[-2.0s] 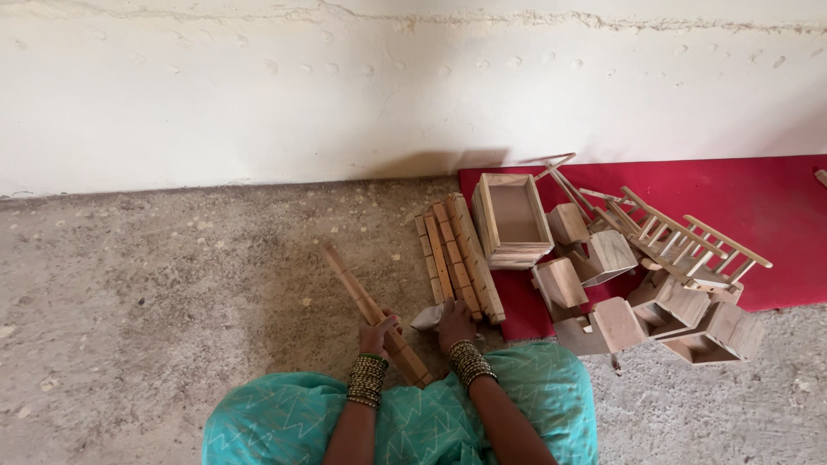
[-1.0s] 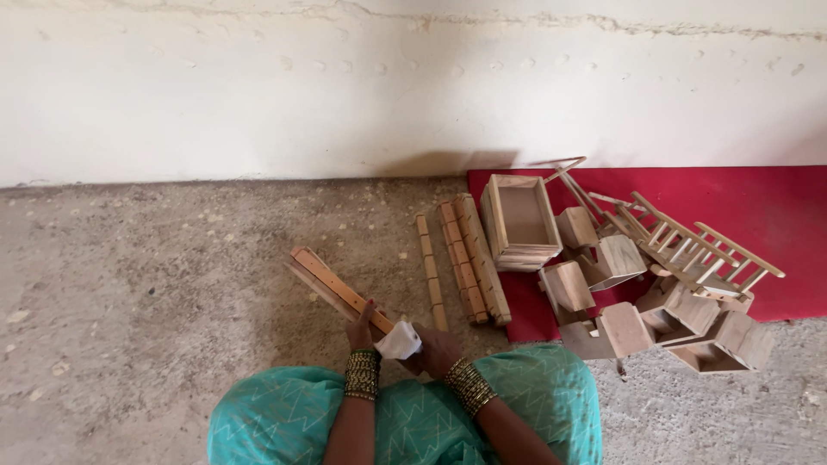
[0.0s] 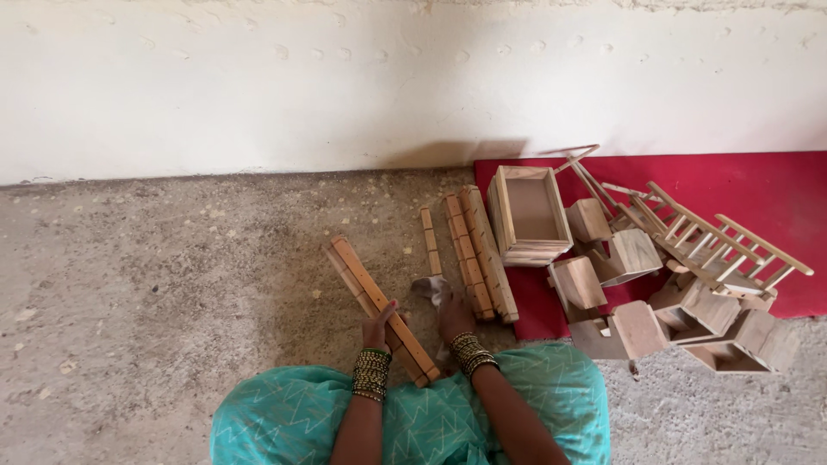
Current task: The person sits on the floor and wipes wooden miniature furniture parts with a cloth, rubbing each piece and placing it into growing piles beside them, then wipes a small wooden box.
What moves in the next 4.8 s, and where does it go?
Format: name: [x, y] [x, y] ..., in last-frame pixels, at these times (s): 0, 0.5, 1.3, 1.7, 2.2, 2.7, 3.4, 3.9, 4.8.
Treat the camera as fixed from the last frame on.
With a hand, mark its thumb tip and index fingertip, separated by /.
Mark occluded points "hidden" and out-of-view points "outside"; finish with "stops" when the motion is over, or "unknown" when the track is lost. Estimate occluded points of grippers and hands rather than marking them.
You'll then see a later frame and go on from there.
white cloth: [432, 289] [414, 294] [458, 282] [417, 224] [444, 237] [425, 266] [388, 282] [423, 272] [479, 317]
bundle of wooden slats: [381, 310] [375, 304] [427, 305] [426, 313] [402, 252] [406, 283] [388, 262] [397, 279] [299, 261]
notched wooden slat: [433, 258] [383, 294] [441, 298] hidden hidden hidden hidden hidden hidden
left hand: [397, 296]/[397, 299] [387, 291]/[389, 283] [444, 323]/[440, 307] [448, 319]/[438, 298] [439, 293]/[417, 262] [431, 289]/[412, 262] [421, 289]/[399, 265] [424, 298]/[407, 272] [339, 251]/[310, 245]
right hand: [434, 301]/[441, 275] [419, 312]/[420, 299] [498, 237]/[480, 225] [420, 252]/[420, 224] [464, 245]/[467, 223] [440, 248]/[433, 234] [387, 258]/[393, 247] [424, 249]/[415, 248] [492, 285]/[491, 307]

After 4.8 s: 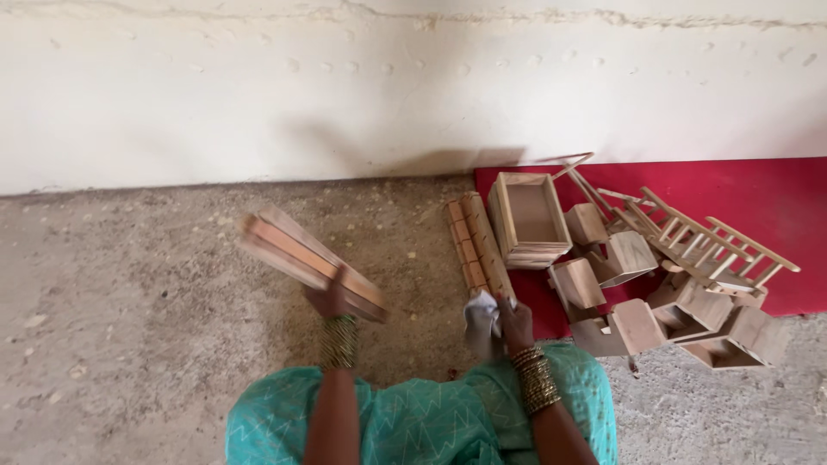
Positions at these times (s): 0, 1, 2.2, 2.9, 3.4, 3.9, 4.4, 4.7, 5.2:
white cloth: [481, 320] [478, 340] [491, 305] [463, 315] [443, 307] [393, 275] [406, 295] [397, 268] [436, 300]
bundle of wooden slats: [310, 264] [241, 314] [244, 315] [248, 305] stops
bundle of wooden slats: [485, 248] [485, 248] [483, 244] [421, 241] [376, 299] [394, 289] [389, 277] [398, 281] [432, 280]
left hand: [344, 256]/[315, 251] [268, 299]/[222, 281] [271, 316]/[235, 282] [387, 265]/[374, 236] [397, 284]/[391, 265] [427, 295]/[421, 283] [411, 283]/[408, 278] [407, 282]/[417, 267] [427, 297]/[430, 287]
right hand: [494, 289]/[492, 310] [485, 310]/[492, 328] [488, 301]/[513, 286] [455, 315]/[458, 298] [435, 306]/[433, 287] [389, 272]/[396, 258] [410, 298]/[411, 275] [375, 285]/[411, 244] [405, 296]/[435, 274]

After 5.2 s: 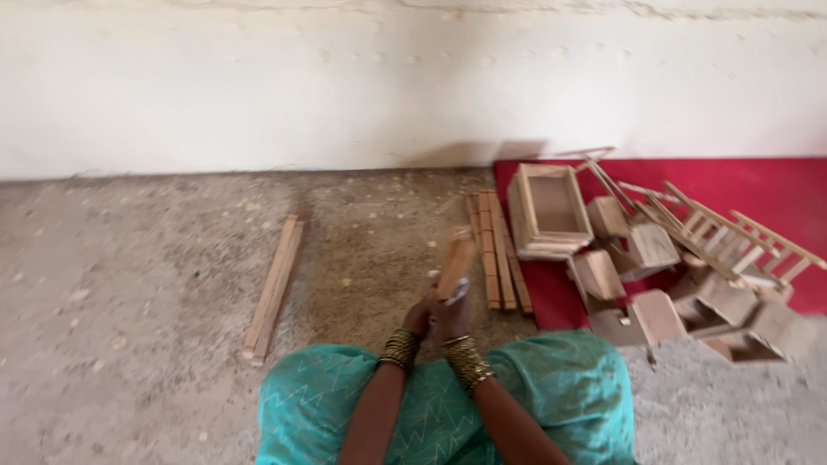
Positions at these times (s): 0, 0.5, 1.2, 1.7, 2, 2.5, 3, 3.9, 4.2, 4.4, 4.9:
white cloth: [454, 289] [517, 254] [534, 288] [530, 292] [524, 290] [518, 293] [514, 291] [484, 282] [434, 315] [435, 317] [438, 273]
bundle of wooden slats: [275, 287] [275, 287] [275, 287] [275, 287] [275, 287] [286, 264] [268, 273] [268, 288] stops
bundle of wooden slats: [452, 267] [360, 193] [246, 267] [260, 267] [260, 263] [261, 262] [251, 269] [247, 285] stops
bundle of wooden slats: [488, 251] [488, 251] [488, 251] [488, 251] [488, 251] [488, 251] [488, 251] [475, 226] [381, 258] [369, 270] [431, 275]
left hand: [445, 286]/[448, 277] [366, 247]/[333, 243] [262, 299]/[224, 309] [271, 301]/[242, 309] [303, 304]/[259, 285] [293, 303]/[263, 278] [289, 306]/[239, 283] [385, 262]/[352, 246] [384, 253]/[382, 232] [379, 255]/[376, 244] [459, 293]/[449, 269]
right hand: [424, 284]/[453, 264] [499, 266]/[513, 254] [526, 293]/[536, 291] [521, 295]/[531, 294] [517, 294]/[527, 291] [510, 298]/[521, 293] [507, 297]/[518, 294] [471, 295]/[492, 272] [439, 325]/[443, 289] [435, 324]/[439, 299] [405, 286]/[431, 241]

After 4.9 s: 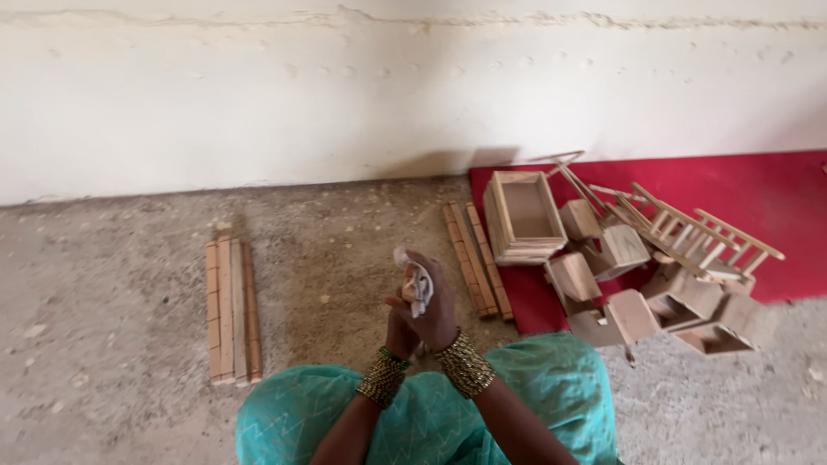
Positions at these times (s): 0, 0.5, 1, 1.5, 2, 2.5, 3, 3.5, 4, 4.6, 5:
white cloth: [417, 284] [425, 317] [405, 331] [408, 319] [403, 327] [408, 329] [410, 331] [471, 310] [477, 321] stops
bundle of wooden slats: [411, 287] [424, 293] [389, 311] [397, 299] [375, 309] [335, 302] [321, 270] [194, 289] [218, 288] [225, 296] [226, 297]
left hand: [440, 302]/[429, 279] [420, 298]/[438, 297] [382, 281]/[366, 257] [389, 284]/[392, 271] [395, 300]/[381, 290] [356, 288]/[354, 290] [362, 279]/[356, 282] [229, 302]/[198, 322] [244, 299]/[211, 322] [274, 322]/[211, 310] [271, 344]/[211, 313]
right hand: [385, 300]/[409, 253] [403, 315]/[423, 290] [389, 338]/[397, 304] [384, 322]/[403, 289] [378, 329]/[385, 307] [397, 338]/[403, 317] [398, 351]/[401, 321] [460, 322]/[467, 307] [468, 330]/[475, 317] stops

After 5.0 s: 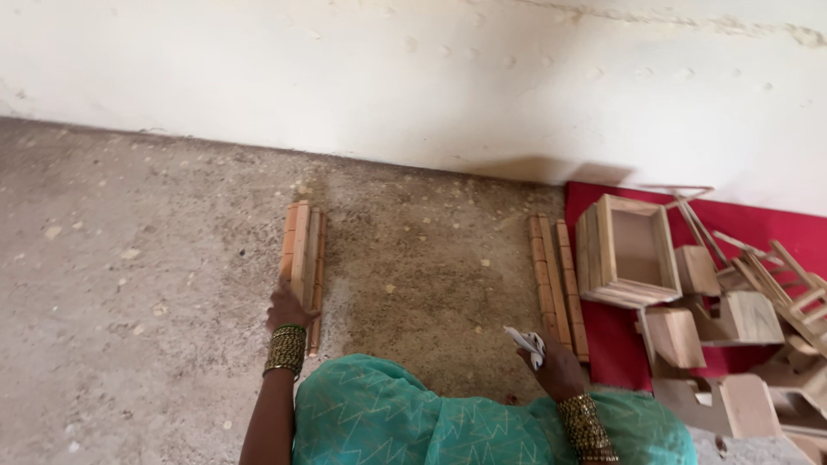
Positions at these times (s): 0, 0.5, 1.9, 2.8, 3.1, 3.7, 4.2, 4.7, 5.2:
white cloth: [529, 345] [534, 332] [511, 309] [473, 334] [458, 335] [465, 342] [501, 328] [565, 344] [520, 339]
bundle of wooden slats: [548, 280] [548, 280] [454, 297] [462, 311] [436, 319] [455, 332] [439, 336] [432, 311] [394, 257]
left hand: [325, 312]/[277, 269] [324, 315]/[266, 267] [478, 292]/[472, 273] [465, 342]/[454, 269] [425, 284]/[428, 277] [474, 324]/[477, 318] [425, 314]/[426, 297] [372, 253]/[366, 226] [430, 258]/[425, 241]
right hand: [518, 353]/[528, 342] [531, 339]/[541, 328] [497, 318]/[517, 283] [447, 332]/[468, 313] [439, 342]/[449, 315] [454, 346]/[447, 331] [449, 368]/[446, 341] [496, 359]/[495, 320] [454, 332]/[466, 306]

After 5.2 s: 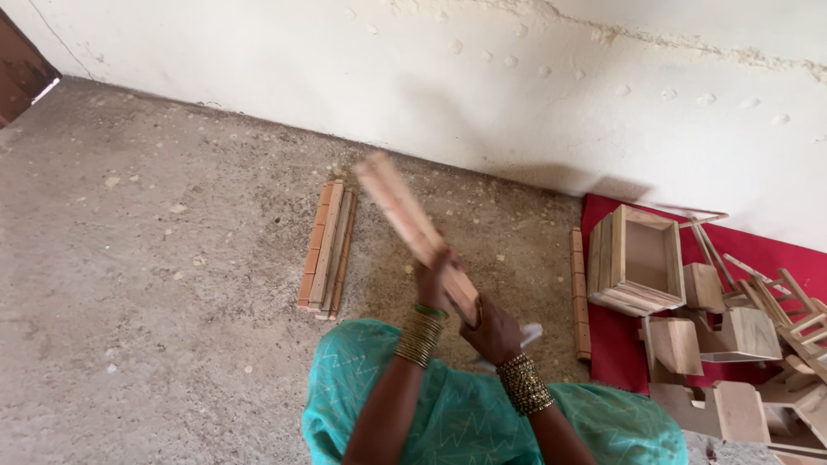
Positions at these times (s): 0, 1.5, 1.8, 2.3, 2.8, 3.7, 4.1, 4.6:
white cloth: [525, 336] [533, 350] [571, 335] [488, 342] [466, 315] [482, 332] [501, 339] [611, 277]
bundle of wooden slats: [417, 238] [357, 250] stops
notched wooden slat: [580, 293] [580, 293] [577, 276] [485, 265] [469, 290] [416, 222] [352, 240] [335, 250]
left hand: [450, 246]/[446, 231] [353, 247]/[340, 232] [380, 247]/[353, 224] [460, 251]/[440, 238] [466, 290]/[466, 280] [419, 236]/[415, 242] [345, 245]/[335, 223] [342, 249]/[328, 229]
right hand: [462, 322]/[477, 300] [536, 358]/[535, 331] [569, 343]/[583, 330] [485, 336]/[492, 321] [475, 307]/[462, 297] [475, 330]/[488, 317] [499, 325]/[508, 319] [596, 268]/[625, 268]

